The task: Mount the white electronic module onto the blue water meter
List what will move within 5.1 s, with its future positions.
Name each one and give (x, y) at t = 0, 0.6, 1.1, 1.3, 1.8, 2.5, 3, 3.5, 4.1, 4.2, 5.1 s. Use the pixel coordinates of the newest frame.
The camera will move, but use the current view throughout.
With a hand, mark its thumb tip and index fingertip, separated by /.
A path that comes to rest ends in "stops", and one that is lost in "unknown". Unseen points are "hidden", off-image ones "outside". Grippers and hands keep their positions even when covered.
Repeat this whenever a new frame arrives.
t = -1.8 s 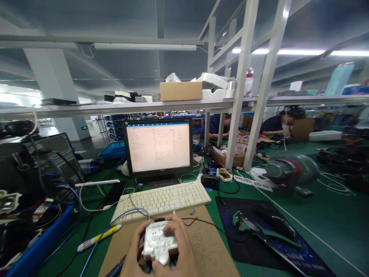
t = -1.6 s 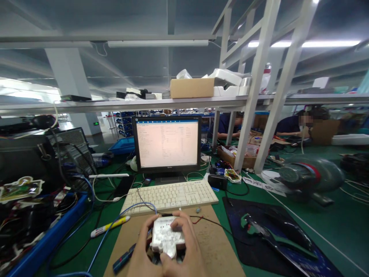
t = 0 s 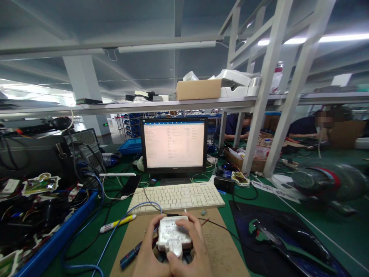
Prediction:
right hand: (177, 258)/(176, 226) (176, 259)/(175, 227) (176, 258)/(175, 226) (176, 258)/(175, 224) (176, 258)/(178, 220) (177, 256)/(180, 229) (178, 256)/(177, 231) (178, 255)/(184, 222) (177, 253)/(188, 216) (177, 254)/(188, 216) (177, 254)/(186, 219)

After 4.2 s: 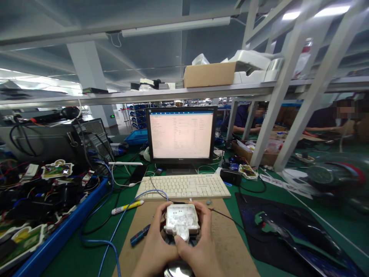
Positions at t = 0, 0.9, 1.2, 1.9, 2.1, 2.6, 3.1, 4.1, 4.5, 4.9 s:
right hand: (183, 238)/(194, 205) (184, 237)/(192, 207) (184, 238)/(191, 209) (182, 237)/(182, 222) (183, 237)/(182, 222) (183, 237)/(182, 223) (184, 238)/(185, 218) (184, 238)/(188, 212) stops

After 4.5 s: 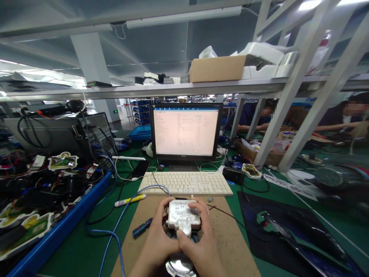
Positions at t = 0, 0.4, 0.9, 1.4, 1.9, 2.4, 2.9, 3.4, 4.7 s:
right hand: (186, 232)/(189, 208) (185, 232)/(189, 208) (185, 232)/(187, 210) (185, 232)/(191, 207) (184, 231)/(195, 201) (185, 232)/(185, 213) (185, 231)/(185, 218) (185, 232)/(189, 209) (185, 232)/(187, 211)

